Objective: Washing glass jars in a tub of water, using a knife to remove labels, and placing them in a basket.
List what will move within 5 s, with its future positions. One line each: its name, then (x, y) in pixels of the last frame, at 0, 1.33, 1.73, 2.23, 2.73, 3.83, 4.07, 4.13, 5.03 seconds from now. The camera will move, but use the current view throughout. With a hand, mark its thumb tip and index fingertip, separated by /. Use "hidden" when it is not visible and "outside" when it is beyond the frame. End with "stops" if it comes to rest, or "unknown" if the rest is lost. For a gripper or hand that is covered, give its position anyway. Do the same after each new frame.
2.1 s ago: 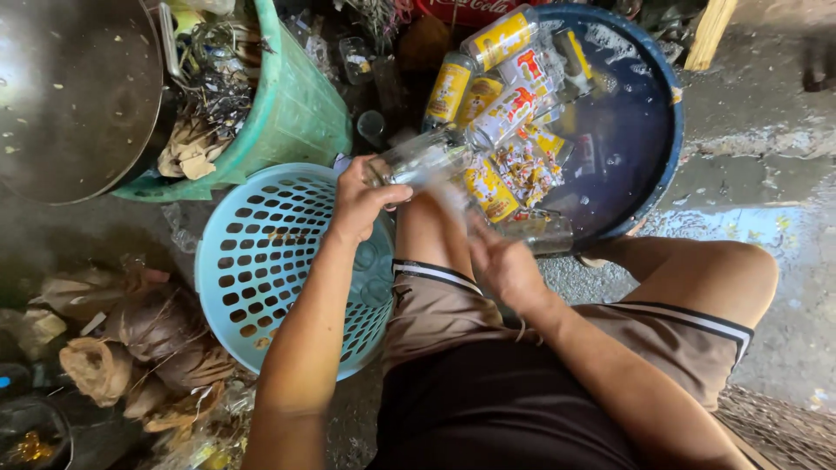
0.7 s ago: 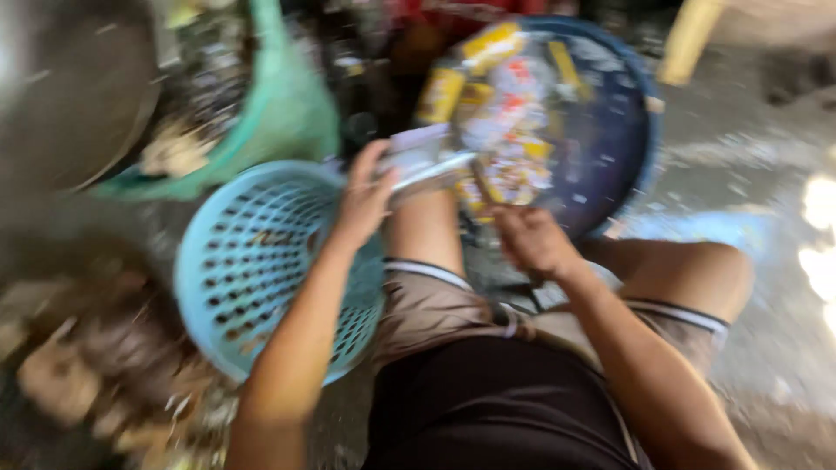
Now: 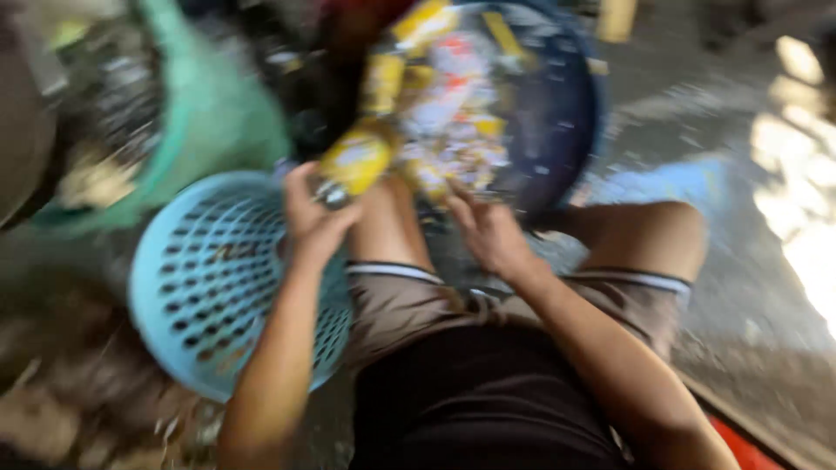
large kitchen knife: (425, 172) (166, 277) (359, 204) (429, 163) (426, 157) (563, 161) (525, 152) (529, 139) (549, 140)
glass jar with yellow label: (355, 162) (136, 333) (369, 161) (365, 176) (367, 170) (511, 94) (515, 100) (515, 95) (310, 164)
left hand: (364, 201)/(311, 170) (194, 316)/(188, 307) (374, 203)/(325, 163) (365, 214)/(329, 170) (367, 215)/(330, 171) (498, 120)/(492, 77) (504, 113)/(508, 74) (503, 113)/(504, 74) (312, 203)/(272, 151)
right hand: (432, 208)/(429, 211) (234, 311)/(231, 304) (425, 224)/(412, 195) (437, 208)/(433, 195) (420, 201)/(419, 182) (549, 167)/(533, 180) (535, 163)/(518, 186) (535, 157)/(520, 183) (549, 174)/(549, 194)

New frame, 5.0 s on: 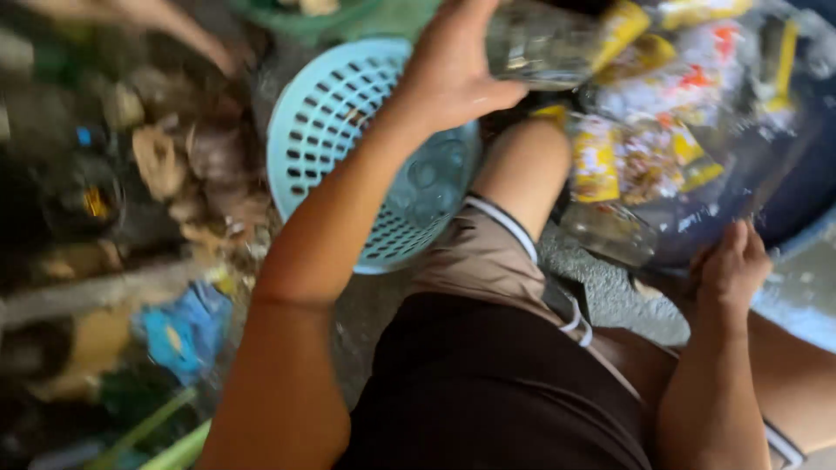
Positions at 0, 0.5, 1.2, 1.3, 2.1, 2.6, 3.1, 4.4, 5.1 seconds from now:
large kitchen knife: (768, 189) (720, 209) (739, 218) (775, 212) outside outside outside (691, 192) (562, 145)
glass jar with yellow label: (542, 47) (370, 166) (409, 172) (413, 162) hidden hidden hidden hidden hidden
glass jar with red-and-white label: hidden hidden hidden hidden (778, 180) (778, 180) (778, 180) (633, 107) (570, 107)
left hand: (511, 89)/(520, 10) (384, 172)/(356, 158) (425, 186)/(393, 172) (418, 188)/(389, 167) (724, 228)/(714, 225) (721, 216)/(695, 217) (743, 206)/(733, 212) (606, 137)/(608, 69) (544, 138)/(532, 88)
right hand: (733, 223)/(715, 243) (706, 237)/(689, 251) (721, 247)/(729, 252) (747, 237)/(741, 248) outside outside outside (678, 211)/(667, 210) (579, 182)/(589, 173)

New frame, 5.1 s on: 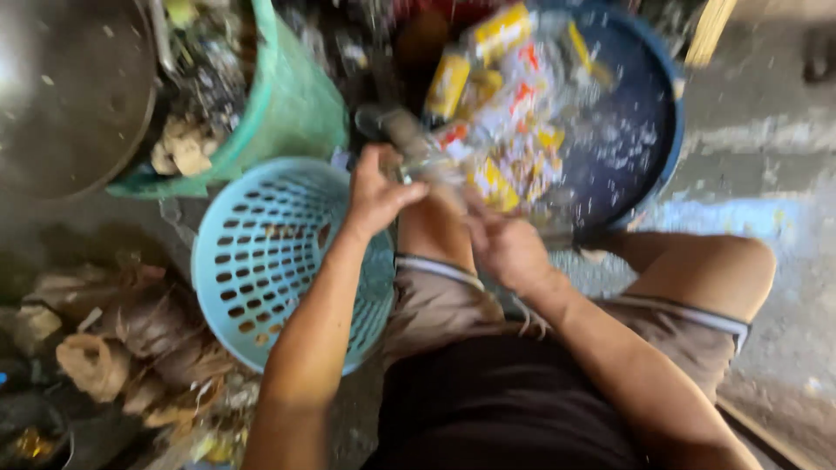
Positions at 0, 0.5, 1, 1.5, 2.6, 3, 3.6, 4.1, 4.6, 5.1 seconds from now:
large kitchen knife: (444, 185) (482, 183) (503, 158) (502, 174) (481, 179) (551, 181) (559, 195) (635, 138) (690, 72) (725, 63)
glass jar with red-and-white label: (435, 154) (434, 158) (441, 159) (447, 167) (428, 166) (288, 222) (333, 232) (336, 235) hidden hidden
left hand: (427, 187)/(397, 153) (427, 194)/(396, 148) (427, 200)/(400, 151) (428, 207)/(411, 156) (417, 187)/(382, 142) (290, 237)/(264, 220) (343, 238)/(318, 223) (346, 238)/(315, 226) (533, 112)/(529, 90) (577, 90)/(558, 109)
right hand: (472, 209)/(478, 196) (484, 205)/(489, 193) (480, 214)/(492, 217) (472, 218)/(470, 188) (507, 204)/(512, 239) (562, 209)/(562, 238) (566, 221)/(565, 245) (630, 166)/(630, 175) (667, 92)/(676, 90) (705, 85)/(720, 77)

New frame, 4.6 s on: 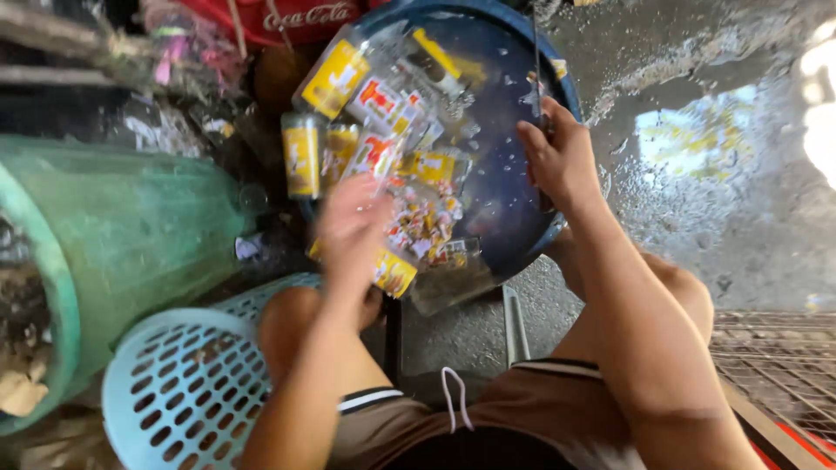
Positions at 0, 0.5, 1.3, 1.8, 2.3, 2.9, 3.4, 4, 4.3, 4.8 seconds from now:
large kitchen knife: (538, 91) (574, 70) (555, 77) (550, 134) (353, 282) (290, 342) (354, 277) (319, 304) (318, 315) (286, 319)
glass jar with yellow label: (431, 63) (431, 63) (440, 70) (446, 137) (281, 303) (277, 342) (278, 348) (262, 350) (258, 342) (268, 347)
left hand: (379, 196)/(360, 179) (461, 91)/(453, 112) (462, 78)/(458, 96) (446, 168)/(402, 155) (263, 305)/(238, 283) (295, 364)/(248, 317) (300, 368)/(243, 327) (288, 377)/(220, 323) (284, 369)/(224, 332) (285, 374)/(227, 339)
right hand: (519, 127)/(535, 111) (556, 111)/(576, 84) (536, 110)/(547, 86) (529, 160)/(523, 167) (380, 311)/(390, 328) (319, 383)/(332, 346) (348, 324)/(360, 302) (340, 334)/(359, 370) (333, 358)/(336, 331) (341, 353)/(347, 330)

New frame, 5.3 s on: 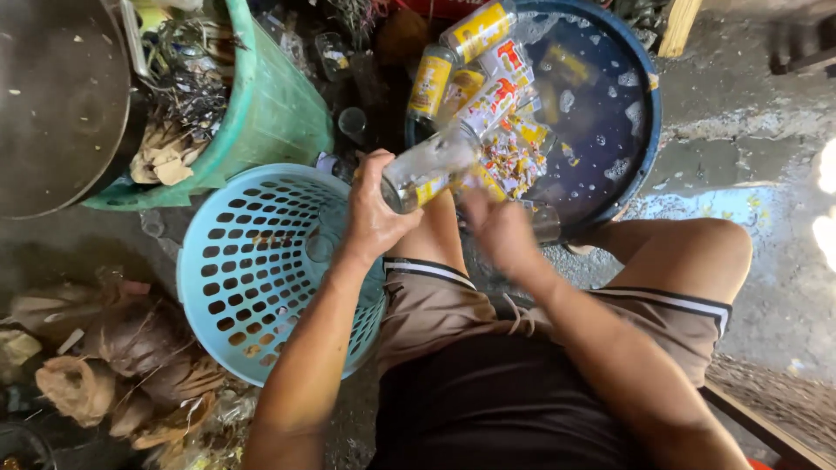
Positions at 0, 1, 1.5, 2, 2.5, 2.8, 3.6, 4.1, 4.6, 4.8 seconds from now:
large kitchen knife: (465, 176) (463, 177) (478, 153) (465, 179) (470, 170) (430, 173) (464, 179) (468, 181) (462, 167) (472, 152)
right hand: (462, 207)/(465, 200) (466, 218)/(458, 198) (460, 197)/(469, 223) (470, 203)/(472, 176) (469, 188)/(473, 167) (460, 208)/(465, 200) (470, 197)/(477, 178) (471, 198)/(472, 174) (472, 178)/(475, 157) (457, 190)/(456, 181)

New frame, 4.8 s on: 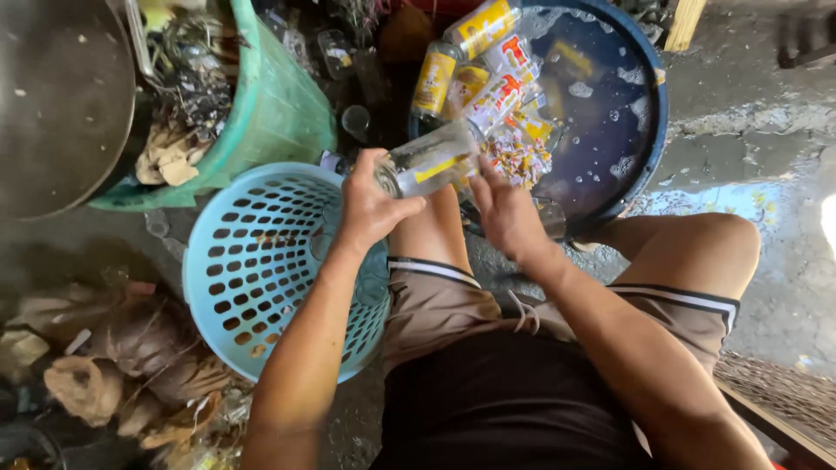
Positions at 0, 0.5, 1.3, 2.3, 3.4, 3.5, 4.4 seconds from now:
large kitchen knife: (475, 150) (477, 152) (600, 175) (611, 156) (441, 191) (471, 170) (458, 185)
glass jar with yellow label: (428, 162) (421, 164) (574, 99) (583, 77) (408, 176) (415, 174) (428, 185)
left hand: (417, 201)/(387, 151) (411, 200)/(378, 159) (550, 123)/(563, 80) (554, 98)/(568, 58) (404, 217)/(373, 168) (407, 219)/(376, 167) (410, 227)/(393, 176)
right hand: (460, 188)/(459, 179) (466, 200)/(470, 207) (592, 179)/(577, 192) (595, 169)/(594, 160) (458, 236)/(454, 205) (474, 215)/(475, 186) (481, 222)/(480, 192)

